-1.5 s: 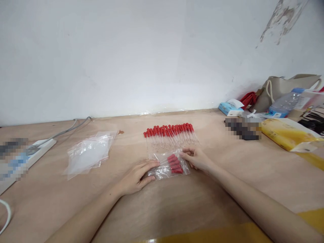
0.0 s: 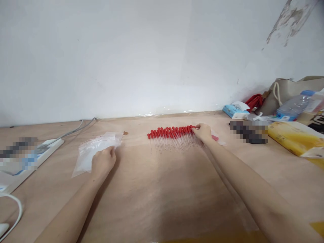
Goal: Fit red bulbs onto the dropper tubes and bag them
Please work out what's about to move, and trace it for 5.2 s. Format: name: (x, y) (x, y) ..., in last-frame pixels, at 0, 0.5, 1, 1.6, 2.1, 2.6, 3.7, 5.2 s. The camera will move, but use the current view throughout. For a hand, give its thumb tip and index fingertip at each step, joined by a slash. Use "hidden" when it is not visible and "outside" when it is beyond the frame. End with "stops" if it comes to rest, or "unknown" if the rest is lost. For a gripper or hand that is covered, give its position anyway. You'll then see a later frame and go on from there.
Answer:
clear zip bag: (99, 148) (163, 171) (163, 170) (162, 166) (162, 163) (166, 163) (168, 165) (170, 165)
dropper with red bulb: (197, 133) (197, 135) (194, 141) (188, 153) (175, 164) (171, 166) (171, 171) (171, 171)
dropper with red bulb: hidden hidden hidden hidden hidden hidden (187, 135) (171, 167)
left hand: (113, 150)/(115, 148) (161, 186)/(171, 181) (162, 181)/(170, 171) (162, 174)/(167, 164) (162, 173)/(166, 160) (157, 175)/(162, 163) (156, 174)/(164, 169) (157, 175)/(164, 169)

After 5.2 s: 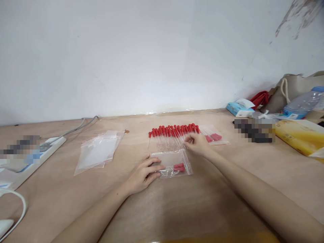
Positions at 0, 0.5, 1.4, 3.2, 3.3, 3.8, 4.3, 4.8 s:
dropper with red bulb: hidden (181, 135) (194, 149) (170, 160) stops
dropper with red bulb: hidden hidden hidden (187, 130) (190, 134) (191, 152) (180, 157) (170, 162)
left hand: (159, 174)/(166, 168) (159, 174)/(166, 168) (159, 174)/(164, 160) (160, 174)/(166, 166) stops
right hand: (185, 143)/(186, 142) (178, 135)/(180, 129) (195, 145)/(200, 142) (185, 130)/(189, 121) (190, 132)/(196, 121) (191, 150)/(197, 146) unknown

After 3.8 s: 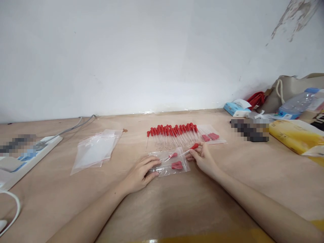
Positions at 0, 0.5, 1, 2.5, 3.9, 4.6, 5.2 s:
clear zip bag: (169, 162) (169, 162) (169, 162) (169, 161) (216, 131) stops
clear zip bag: hidden hidden hidden hidden (97, 148) (95, 149) (170, 166)
dropper with red bulb: (189, 151) (178, 156) (168, 161) hidden hidden hidden hidden
dropper with red bulb: hidden hidden (185, 135) (173, 161) hidden hidden hidden
left hand: (158, 173)/(163, 164) (158, 173)/(163, 163) (157, 173)/(163, 165) (157, 174)/(164, 161) (122, 145)/(116, 139) (104, 152)/(104, 156) (169, 187)/(176, 173)

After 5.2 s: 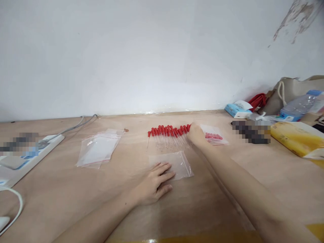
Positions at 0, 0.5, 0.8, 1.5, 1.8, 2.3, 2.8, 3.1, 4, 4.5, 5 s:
dropper with red bulb: hidden (202, 137) (199, 146) (186, 163) (184, 164) (177, 170) stops
dropper with red bulb: hidden hidden hidden hidden hidden hidden hidden (194, 133) (197, 151) (189, 160) (177, 167)
left hand: (170, 187)/(176, 174) (167, 180)/(172, 171) (164, 176)/(169, 167) (164, 178)/(168, 162) (165, 178)/(168, 162) (163, 178)/(168, 166) (163, 178)/(169, 169) (164, 178)/(169, 170) (164, 177)/(168, 161) stops
right hand: (192, 132)/(191, 129) (202, 136)/(204, 129) (198, 143)/(196, 141) (191, 163)/(193, 158) (190, 168)/(192, 162) (188, 169)/(185, 171) (194, 143)/(194, 142) (194, 130)/(194, 126) (198, 150)/(201, 146) (194, 162)/(190, 160) (187, 167)/(185, 166)

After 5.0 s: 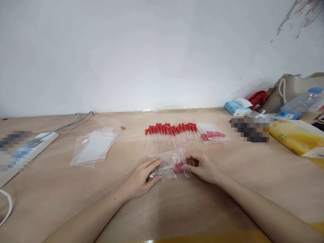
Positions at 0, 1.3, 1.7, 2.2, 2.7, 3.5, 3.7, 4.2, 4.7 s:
dropper with red bulb: (174, 167) (170, 162) (170, 162) (170, 162) (170, 162) (166, 158) (166, 157) (166, 158) hidden
dropper with red bulb: hidden (199, 143) (193, 151) (178, 162) (171, 163) (168, 160) (168, 159) (168, 160) hidden
dropper with red bulb: hidden hidden hidden hidden (197, 136) (202, 134) (200, 143) (189, 153) (172, 163)
left hand: (160, 177)/(164, 160) (160, 177)/(168, 169) (160, 177)/(166, 162) (160, 177)/(167, 163) (159, 176)/(164, 169) (160, 178)/(163, 164) (160, 178)/(163, 165) (160, 178)/(165, 166) (161, 179)/(166, 163)
right hand: (184, 166)/(182, 165) (198, 139)/(205, 129) (194, 148)/(202, 145) (184, 162)/(185, 159) (200, 136)/(198, 136) (199, 133)/(203, 125) (199, 141)/(207, 134) (192, 151)/(195, 151) (183, 165)/(179, 163)

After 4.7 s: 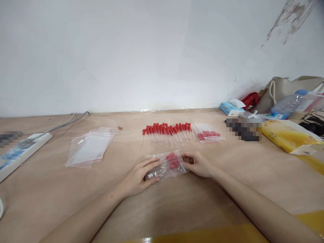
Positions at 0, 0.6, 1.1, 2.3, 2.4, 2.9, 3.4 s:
dropper with red bulb: hidden (191, 134) (193, 132) (191, 157) (191, 158) (171, 170) (170, 172)
left hand: (158, 179)/(163, 162) (157, 179)/(164, 175) (157, 180)/(165, 175) (158, 177)/(163, 163) stops
right hand: (180, 164)/(176, 162) (193, 134)/(192, 132) (191, 128)/(194, 125) (196, 154)/(200, 152) (195, 156)/(198, 154) (185, 169)/(182, 166) (182, 166)/(190, 168)

